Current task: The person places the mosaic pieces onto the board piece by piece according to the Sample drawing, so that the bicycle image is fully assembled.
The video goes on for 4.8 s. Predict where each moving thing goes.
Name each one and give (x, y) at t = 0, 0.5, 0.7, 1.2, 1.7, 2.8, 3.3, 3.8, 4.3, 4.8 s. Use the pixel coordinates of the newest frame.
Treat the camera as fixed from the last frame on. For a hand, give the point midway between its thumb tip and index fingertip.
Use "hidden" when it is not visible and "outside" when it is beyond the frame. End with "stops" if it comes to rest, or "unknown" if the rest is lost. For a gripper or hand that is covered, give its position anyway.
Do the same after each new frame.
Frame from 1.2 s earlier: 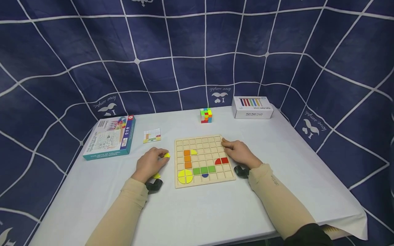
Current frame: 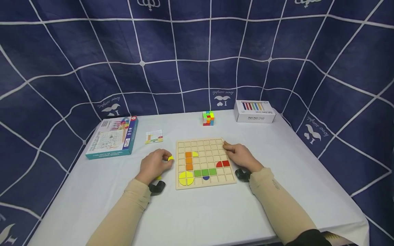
yellow quarter-circle piece: (171, 159) (171, 159) (171, 159) (178, 158) (209, 172) hidden hidden (222, 173) stops
left hand: (168, 161) (168, 162) (168, 162) (176, 162) (207, 175) (221, 176) (222, 176) (222, 177) (222, 177) (183, 166)

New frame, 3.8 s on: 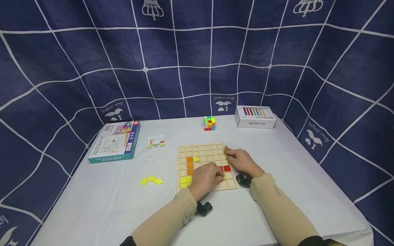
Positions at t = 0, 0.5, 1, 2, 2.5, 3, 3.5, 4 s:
yellow quarter-circle piece: (158, 181) (158, 181) (159, 181) (161, 180) (164, 181) (168, 181) (169, 181) (191, 177)
left hand: (223, 181) (223, 182) (184, 170) (158, 184) (156, 179) (164, 182) (166, 185) (188, 182)

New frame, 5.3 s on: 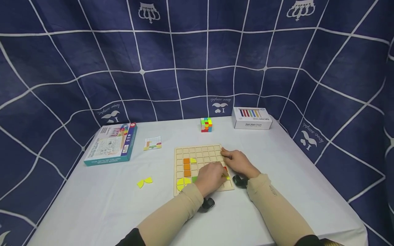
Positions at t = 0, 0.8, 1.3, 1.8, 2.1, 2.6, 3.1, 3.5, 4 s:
left hand: (224, 180) (174, 171) (141, 184) (138, 186) (137, 186) stops

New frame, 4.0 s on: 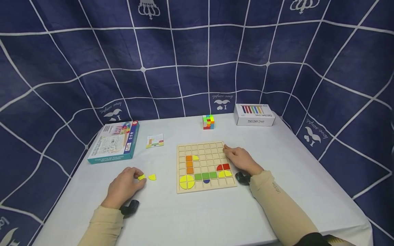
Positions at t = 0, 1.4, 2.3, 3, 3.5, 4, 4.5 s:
yellow quarter-circle piece: (142, 177) (219, 181) (225, 183) stops
yellow quarter-circle piece: (153, 178) (153, 178) (153, 178) (153, 178) (153, 178) (160, 177) (161, 176)
left hand: (138, 183) (219, 185) (223, 186) (172, 168) (149, 180) (153, 177) (158, 179)

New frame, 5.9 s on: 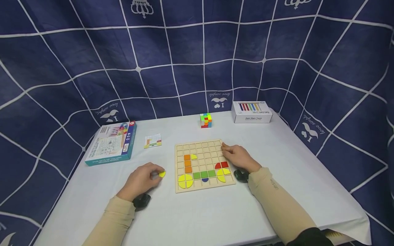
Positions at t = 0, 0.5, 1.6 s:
yellow quarter-circle piece: (163, 174) (199, 177) hidden
left hand: (159, 178) (195, 182) (228, 182)

